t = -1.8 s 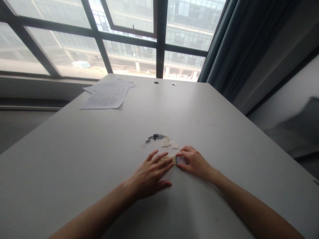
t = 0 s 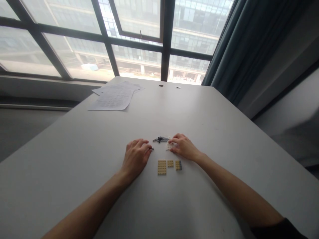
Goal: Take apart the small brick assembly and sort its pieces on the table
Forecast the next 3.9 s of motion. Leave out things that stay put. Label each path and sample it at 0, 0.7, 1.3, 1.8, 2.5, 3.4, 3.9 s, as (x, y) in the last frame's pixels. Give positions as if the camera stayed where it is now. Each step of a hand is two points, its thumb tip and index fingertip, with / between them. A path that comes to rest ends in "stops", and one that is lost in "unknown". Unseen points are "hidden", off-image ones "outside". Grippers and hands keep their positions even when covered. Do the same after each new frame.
smooth white tile: hidden hidden (179, 150) (180, 148) (191, 166) (184, 183) (182, 180)
smooth white tile: hidden hidden (180, 148) (181, 146) (192, 163) (186, 181) (192, 177)
left hand: (150, 149)/(152, 149) (151, 149)/(151, 149) (149, 148)/(151, 146) (150, 149)/(151, 146) (152, 150)/(153, 147) (183, 188)/(182, 192) (181, 184)/(178, 188)
right hand: (171, 150)/(168, 143) (171, 149)/(171, 144) (181, 151)/(179, 148) (184, 150)/(180, 143) (195, 168)/(189, 163) (187, 190)/(188, 189) (194, 180)/(196, 180)

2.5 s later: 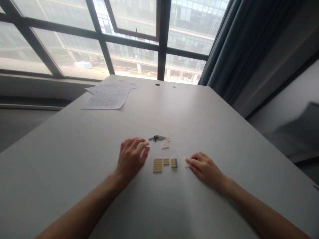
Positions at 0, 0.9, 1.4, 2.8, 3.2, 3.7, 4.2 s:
smooth white tile: (187, 164) (180, 181) (178, 178) (176, 178) (174, 176) stops
smooth white tile: (188, 161) (181, 179) (187, 175) (179, 177) stops
left hand: (148, 149)/(149, 146) (179, 186)/(177, 190) (176, 182)/(173, 185) (175, 187)/(177, 183) (159, 162)/(161, 157) (148, 150)/(148, 147) (148, 150)/(149, 147)
right hand: (191, 166)/(185, 161) (183, 188)/(183, 187) (189, 177)/(191, 177) (184, 183)/(179, 180) (189, 175)/(184, 170) (165, 149)/(164, 141) (169, 143)/(168, 138)

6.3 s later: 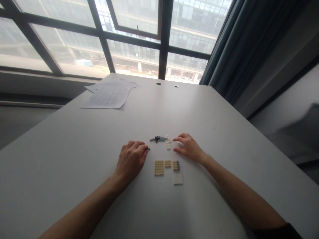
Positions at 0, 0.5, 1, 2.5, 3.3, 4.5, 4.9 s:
white studded plate: (168, 146) (169, 148) (182, 148) (186, 163) (189, 161) stops
white studded plate: hidden hidden (179, 147) (179, 146) (179, 146) (182, 141) (183, 140)
left hand: (147, 150)/(148, 149) (148, 151)/(148, 150) (148, 150)/(148, 149) (147, 150)/(148, 147) (146, 151)/(147, 148) (166, 142)/(165, 141) (165, 141)/(166, 142)
right hand: (175, 149)/(173, 141) (170, 152)/(168, 145) (185, 151)/(183, 147) (188, 168)/(185, 160) (188, 156)/(185, 147) (182, 143)/(182, 138) (182, 143)/(182, 136)

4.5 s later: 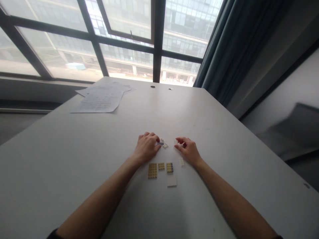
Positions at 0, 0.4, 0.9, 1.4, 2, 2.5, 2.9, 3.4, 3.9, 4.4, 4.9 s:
white studded plate: (176, 143) (177, 142) (171, 143) (172, 143) (171, 145) (169, 147) (169, 147) (168, 150) (170, 152) (181, 167) (180, 166)
grey narrow brick: (160, 143) (162, 143) (170, 145) (171, 146) (170, 150) (167, 149) (167, 149) (165, 150) (167, 153) (178, 167) (177, 166)
left hand: (161, 145)/(160, 143) (159, 143)/(160, 144) (170, 144)/(170, 141) (172, 144)/(172, 141) (171, 144)/(169, 141) (170, 143)/(167, 138) (170, 145)/(167, 138) (168, 146)/(168, 138) (172, 146)/(170, 141) (145, 143)/(145, 140) (143, 149)/(145, 145)
right hand: (176, 145)/(176, 140) (177, 145)/(176, 138) (173, 144)/(174, 143) (172, 146)/(174, 144) (170, 149)/(173, 142) (169, 151)/(171, 143) (168, 152)/(170, 144) (166, 155)/(169, 144) (167, 154)/(168, 146) (180, 172)/(178, 163) (179, 171)/(177, 162)

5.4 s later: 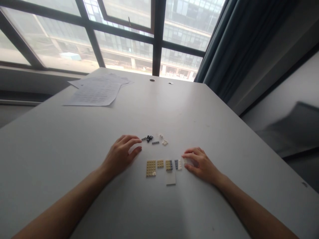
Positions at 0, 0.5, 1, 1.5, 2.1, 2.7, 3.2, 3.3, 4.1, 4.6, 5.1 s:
white studded plate: (182, 162) (183, 163) (187, 160) (190, 168) (181, 176) (182, 165) stops
left hand: (140, 148)/(141, 143) (139, 146)/(140, 143) (139, 146)/(140, 142) (137, 143)/(137, 141) (137, 144)/(138, 142) (137, 144)/(138, 142) (137, 144)/(138, 142) (137, 145)/(138, 143) (152, 146)/(154, 146) (150, 148)/(157, 143) (157, 151)/(157, 146)
right hand: (187, 164)/(183, 158) (180, 169)/(178, 160) (183, 164)/(181, 154) (190, 170)/(188, 165) (184, 180)/(181, 174) (186, 169)/(184, 163) (186, 168)/(183, 159) (185, 169)/(182, 160) (186, 160)/(184, 154) stops

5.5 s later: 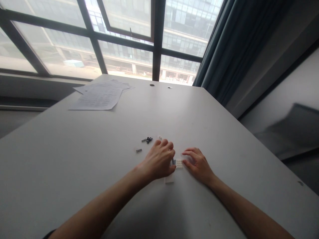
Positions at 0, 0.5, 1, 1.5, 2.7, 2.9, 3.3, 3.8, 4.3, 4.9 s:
tiny white brick: (160, 138) (160, 138) (160, 138) (160, 138) (160, 138) (160, 138) (160, 137) (179, 149) (179, 157) hidden
left hand: (176, 166)/(172, 160) (174, 166)/(172, 160) (157, 155)/(156, 152) (146, 163)/(147, 161) (140, 152)/(140, 150) (136, 150)/(137, 147) stops
right hand: (184, 160)/(182, 155) (184, 160)/(182, 155) (183, 167)/(178, 163) (181, 169)/(175, 167) (183, 156)/(178, 151) (176, 146)/(172, 141) (160, 138)/(158, 136) (180, 147)/(180, 148) (181, 156)/(179, 157) (164, 144)/(165, 142)

